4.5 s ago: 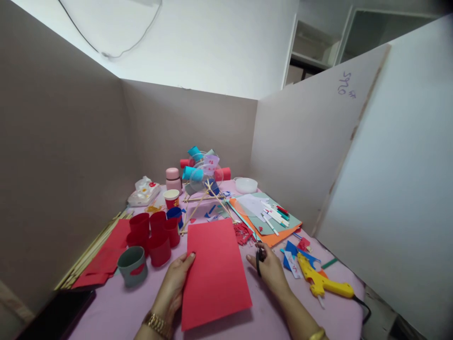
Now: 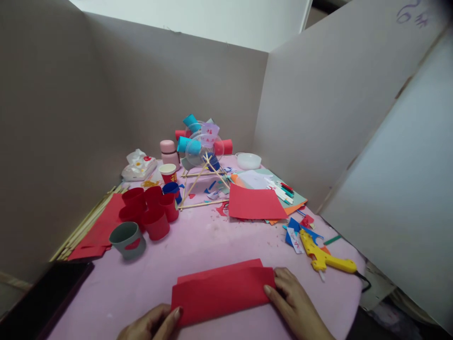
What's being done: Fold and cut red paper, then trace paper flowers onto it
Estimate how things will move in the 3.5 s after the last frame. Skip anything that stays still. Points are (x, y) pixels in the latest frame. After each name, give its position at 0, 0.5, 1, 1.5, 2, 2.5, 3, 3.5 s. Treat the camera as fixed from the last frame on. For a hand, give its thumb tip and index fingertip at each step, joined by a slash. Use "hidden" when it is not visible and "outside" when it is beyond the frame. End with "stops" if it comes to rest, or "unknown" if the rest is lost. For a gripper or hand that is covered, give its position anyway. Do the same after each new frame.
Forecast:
red paper sheet: (223, 292) (222, 293) (228, 289) (226, 287) (225, 274) stops
right hand: (265, 283)/(265, 296) (263, 280)/(265, 290) (262, 280)/(264, 277) (258, 273)/(251, 261) (239, 256)/(241, 268) stops

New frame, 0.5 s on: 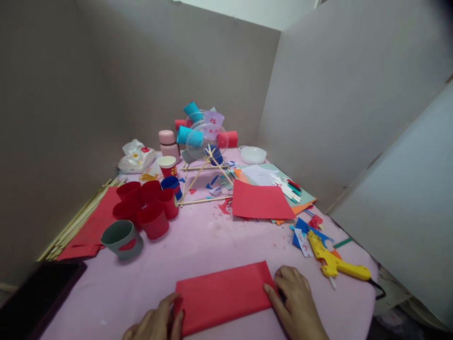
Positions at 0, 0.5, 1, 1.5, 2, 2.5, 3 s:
red paper sheet: (224, 297) (231, 294) (229, 293) (229, 280) stops
right hand: (268, 285)/(271, 295) (268, 284)/(270, 281) (264, 278)/(256, 265) (244, 260)/(246, 272) stops

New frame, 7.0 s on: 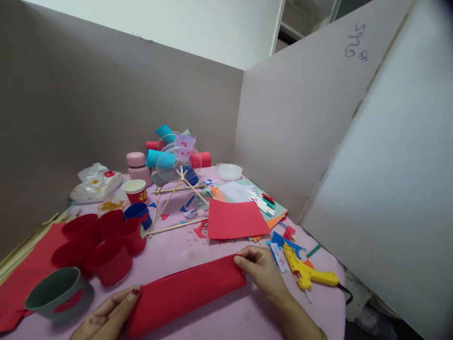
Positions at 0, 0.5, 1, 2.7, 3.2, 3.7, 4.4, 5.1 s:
red paper sheet: (189, 294) (195, 295) (191, 300) (192, 298) (194, 300) outside outside outside
right hand: (233, 257)/(235, 264) (236, 255)/(238, 264) (233, 261)/(234, 267) (238, 258)/(237, 262) (236, 262)/(237, 268) (247, 301)/(247, 311) (250, 302)/(245, 304) (254, 300)/(249, 305)

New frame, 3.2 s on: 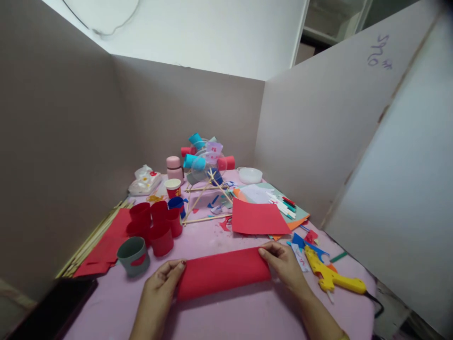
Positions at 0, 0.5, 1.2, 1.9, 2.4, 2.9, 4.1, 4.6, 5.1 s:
red paper sheet: (224, 272) (230, 316) (240, 311) (238, 316) (229, 313) (234, 316) (228, 317) (228, 316) (230, 320)
left hand: (187, 262)/(189, 265) (187, 300)/(189, 309) (205, 311)/(235, 302) (237, 325)/(237, 293) (233, 333)/(243, 298) (234, 330)/(235, 292) unknown
right hand: (258, 248)/(259, 255) (267, 285)/(268, 293) (270, 287)/(265, 288) (274, 286)/(269, 289) outside/(227, 288) outside/(243, 303) outside/(242, 320) outside/(257, 301) outside/(260, 294)

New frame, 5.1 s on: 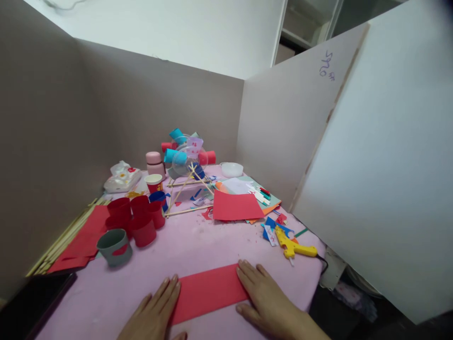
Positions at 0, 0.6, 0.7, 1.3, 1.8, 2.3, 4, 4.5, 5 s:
red paper sheet: (209, 292) (207, 291) (208, 289) (203, 291) (204, 286) (209, 287) (197, 250) stops
left hand: (177, 329)/(179, 286) (166, 334)/(183, 285) (166, 334)/(184, 286) (169, 292)/(169, 271) (191, 311)/(195, 282) (181, 316)/(183, 282) (184, 233)/(192, 241) stops
right hand: (240, 310)/(236, 269) (246, 302)/(230, 280) (245, 293)/(230, 282) (238, 256)/(229, 252) outside/(195, 280) (243, 292)/(242, 265) (206, 246)/(216, 257) (206, 249)/(215, 261) (205, 249)/(215, 262)

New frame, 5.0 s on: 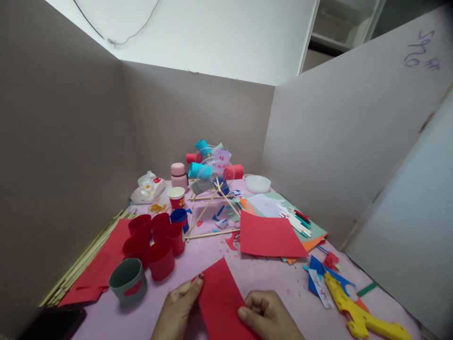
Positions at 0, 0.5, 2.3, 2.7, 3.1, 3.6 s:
red paper sheet: (223, 304) (224, 306) outside outside outside outside
left hand: (207, 276)/(216, 281) (206, 274)/(213, 286) (231, 299)/(227, 323) (220, 288)/(220, 304) (219, 287)/(219, 305) (222, 290)/(222, 312)
right hand: (238, 308)/(249, 322) (236, 309)/(249, 325) (236, 294)/(229, 296) (235, 298)/(225, 299) (235, 298)/(225, 298) (236, 294)/(228, 295)

